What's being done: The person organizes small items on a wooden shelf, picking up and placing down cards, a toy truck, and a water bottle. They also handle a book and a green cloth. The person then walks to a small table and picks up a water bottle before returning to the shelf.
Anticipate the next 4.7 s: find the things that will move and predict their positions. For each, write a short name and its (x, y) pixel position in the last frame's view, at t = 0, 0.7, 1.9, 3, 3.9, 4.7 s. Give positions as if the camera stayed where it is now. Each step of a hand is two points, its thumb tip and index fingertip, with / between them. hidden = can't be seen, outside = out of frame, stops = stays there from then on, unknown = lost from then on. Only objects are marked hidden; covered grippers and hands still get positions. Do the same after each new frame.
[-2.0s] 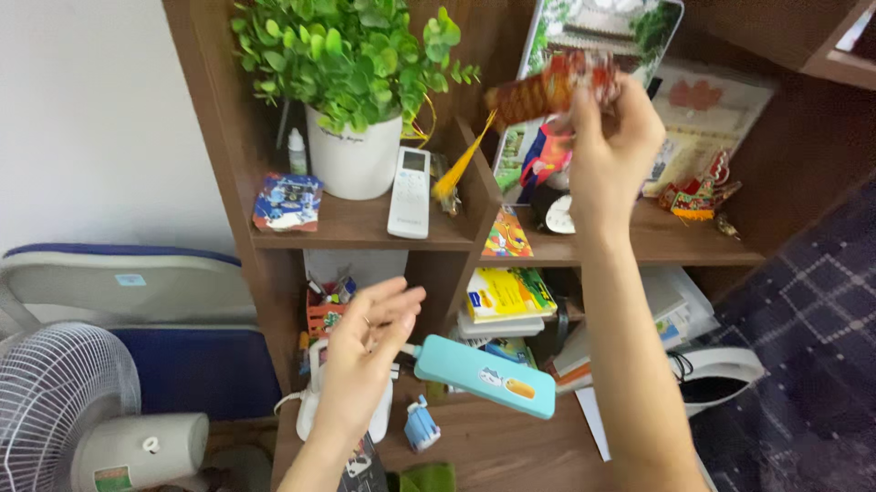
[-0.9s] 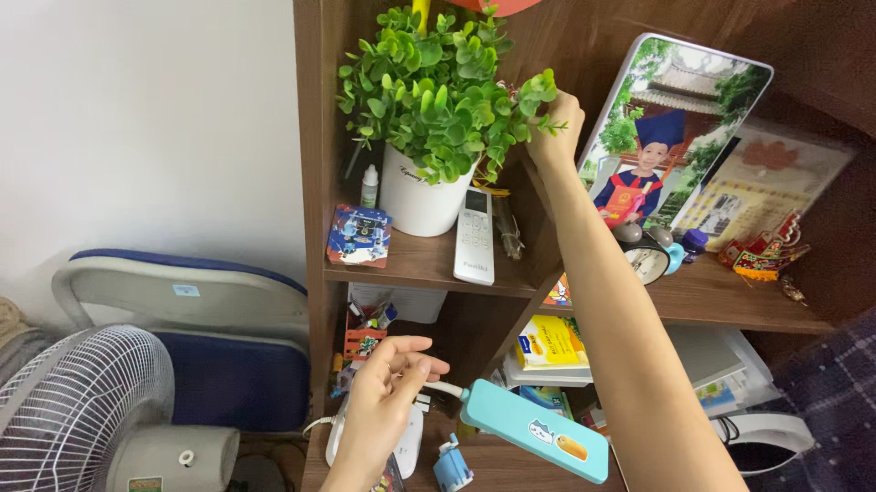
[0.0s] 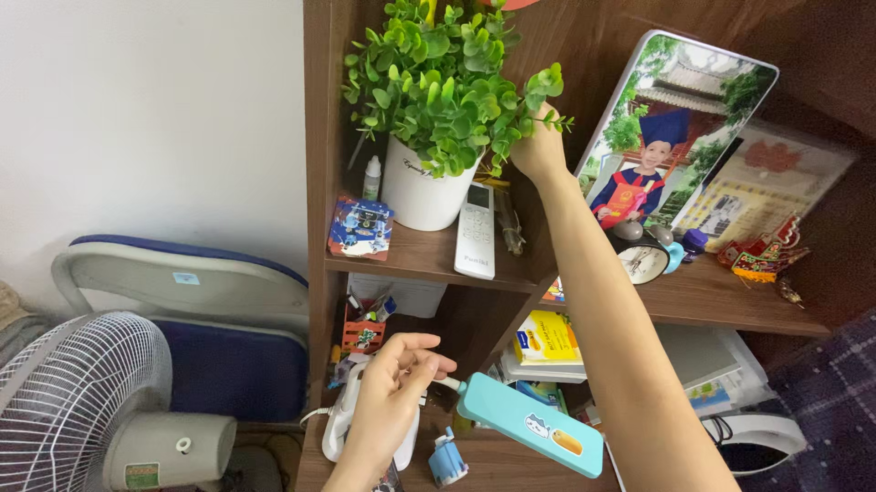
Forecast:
left hand: (433, 359)/(438, 345) (352, 349)/(345, 339) (385, 421)/(380, 391) (383, 421)/(382, 392) (384, 430)/(383, 403) (390, 430)/(386, 407)
right hand: (509, 122)/(508, 111) (558, 301)/(569, 285) (407, 328)/(409, 323) (402, 338)/(405, 332) (375, 317)/(377, 306) (410, 372)/(418, 358)

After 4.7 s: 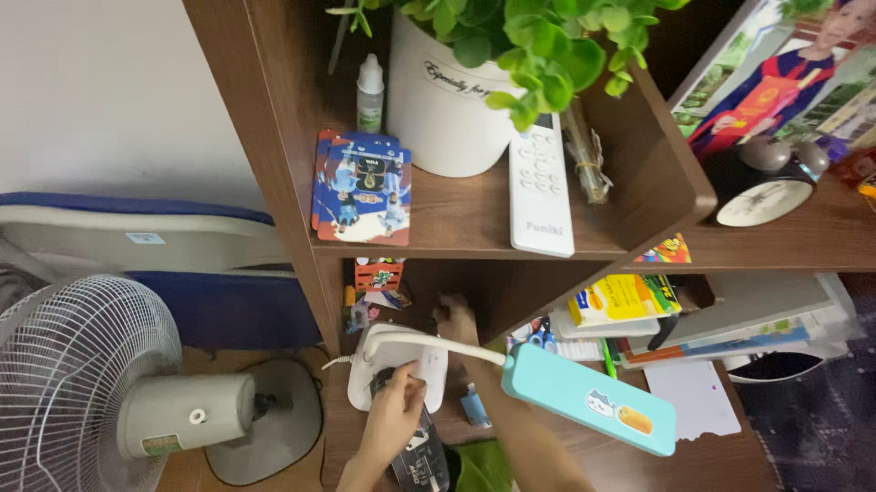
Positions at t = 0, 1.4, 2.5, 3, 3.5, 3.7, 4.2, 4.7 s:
black card with yellow text: hidden hidden hidden (431, 288) (418, 363) (419, 385) (425, 400) (459, 445)
left hand: (421, 390)/(415, 364) (386, 395)/(398, 388) (391, 382)/(406, 379) (397, 389)/(411, 378) (395, 379)/(405, 381) (389, 383)/(398, 398) (423, 425)/(416, 449) (414, 433)/(430, 447)
right hand: (435, 311)/(442, 295) (438, 317)/(438, 322) (450, 326)/(447, 312) (436, 302)/(430, 292) (439, 375)/(431, 340) (444, 398)/(439, 358) (451, 413)/(437, 401) (493, 476)/(479, 467)

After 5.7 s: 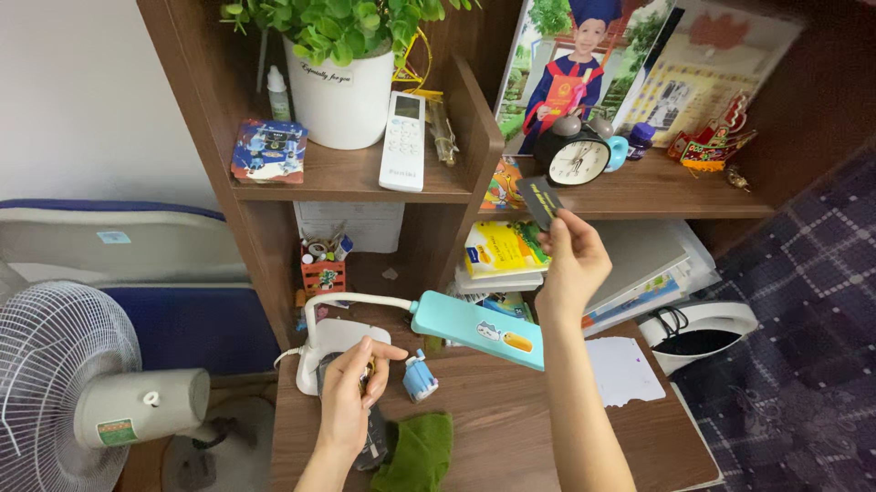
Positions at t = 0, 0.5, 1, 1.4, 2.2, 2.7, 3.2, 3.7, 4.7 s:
black card with yellow text: (541, 202) (501, 190) (501, 190) hidden hidden hidden hidden hidden hidden
left hand: (364, 341)/(402, 359) (357, 345)/(389, 363) (335, 366)/(348, 370) (328, 359)/(340, 362) stops
right hand: (557, 221)/(560, 211) (498, 238)/(500, 221) (360, 350)/(361, 342) (320, 325)/(324, 304) (367, 295)/(371, 286) (337, 321)/(331, 309) (316, 302)/(316, 302) (347, 301)/(344, 296) (314, 325)/(317, 317)

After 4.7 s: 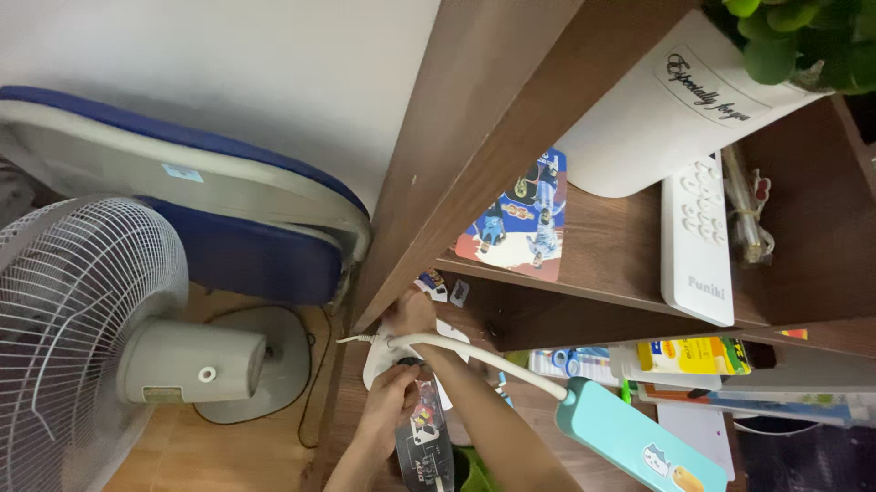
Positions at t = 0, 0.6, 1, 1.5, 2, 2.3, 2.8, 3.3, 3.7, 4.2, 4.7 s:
blue and green printed wrapper: hidden hidden hidden hidden hidden hidden hidden hidden hidden (456, 417) (467, 457)
left hand: (414, 370)/(424, 378) (411, 370)/(424, 381) (420, 372)/(432, 382) (412, 372)/(424, 383) (413, 369)/(423, 374) (416, 364)/(429, 372) (403, 367)/(418, 373) (415, 367)/(428, 365) (414, 376)/(430, 377) (436, 403)/(445, 411) (466, 434)/(477, 426)
right hand: (387, 306)/(392, 296) (404, 298)/(403, 289) (452, 292)/(449, 282) (401, 290)/(398, 280) (425, 310)/(423, 299) (429, 384)/(428, 383) (391, 299)/(392, 290) (424, 319)/(414, 302) (448, 320)/(446, 307) (474, 408)/(475, 382) (498, 442)/(486, 431)

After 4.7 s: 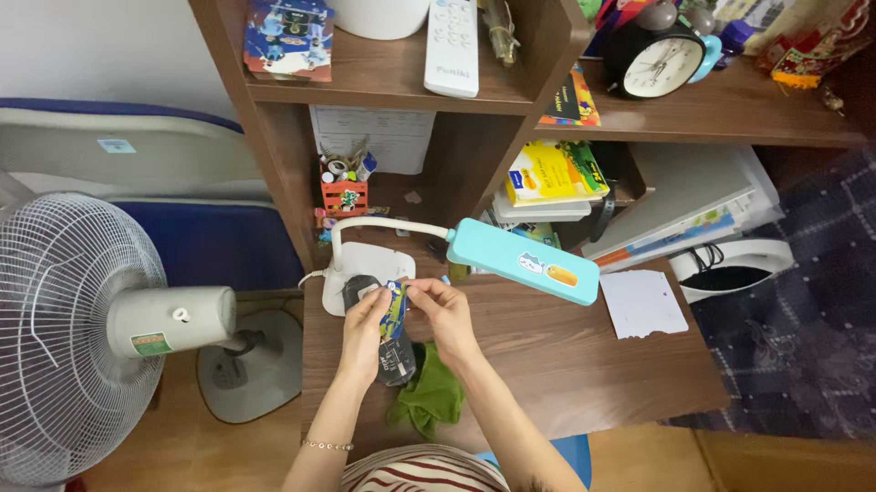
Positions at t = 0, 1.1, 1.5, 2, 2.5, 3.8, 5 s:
blue and green printed wrapper: (393, 310) (397, 293) (406, 301) (419, 312) (590, 147) hidden hidden
small clear pink packet: hidden hidden hidden hidden hidden (402, 226) (363, 277)
left hand: (387, 291)/(400, 289) (380, 296)/(374, 305) (390, 298)/(380, 312) (400, 308)/(391, 323) (424, 280)/(441, 307) (357, 283)/(366, 296) (351, 268)/(374, 268)
right hand: (414, 290)/(404, 287) (424, 301)/(424, 301) (442, 316)/(437, 304) (471, 322)/(474, 287) (605, 178)/(611, 175) (387, 251)/(391, 233) (382, 287)/(377, 288)

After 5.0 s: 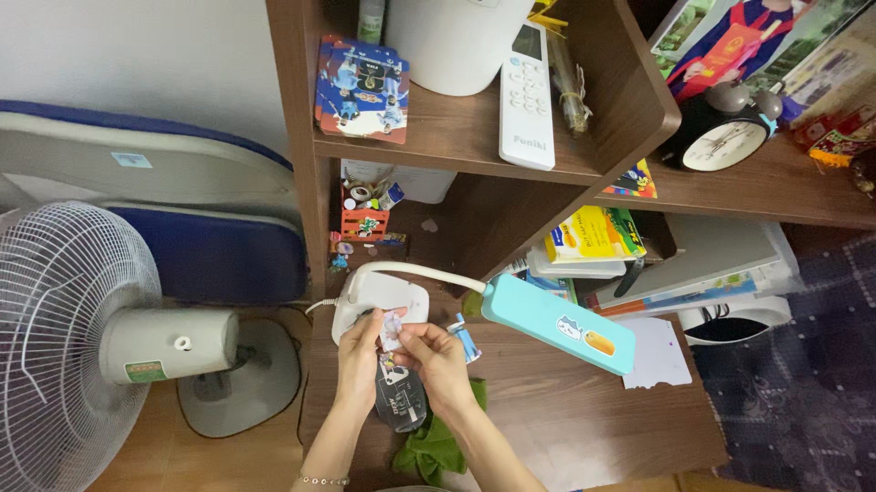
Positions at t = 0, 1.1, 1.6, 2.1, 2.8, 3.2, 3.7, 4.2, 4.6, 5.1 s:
left hand: (377, 312)/(399, 312) (373, 321)/(413, 336) (368, 317)/(392, 329) (366, 306)/(387, 319) (362, 305)/(382, 320) (369, 306)/(390, 323) (373, 309)/(389, 325) (362, 310)/(382, 325) stops
right hand: (407, 334)/(401, 333) (659, 180)/(679, 165) (423, 297)/(417, 279) (428, 249)/(427, 243) (396, 223)/(401, 217) (418, 229)/(420, 228) (421, 239)/(426, 247) (358, 253)/(357, 237) (389, 254)/(388, 248) (366, 256)/(372, 245)

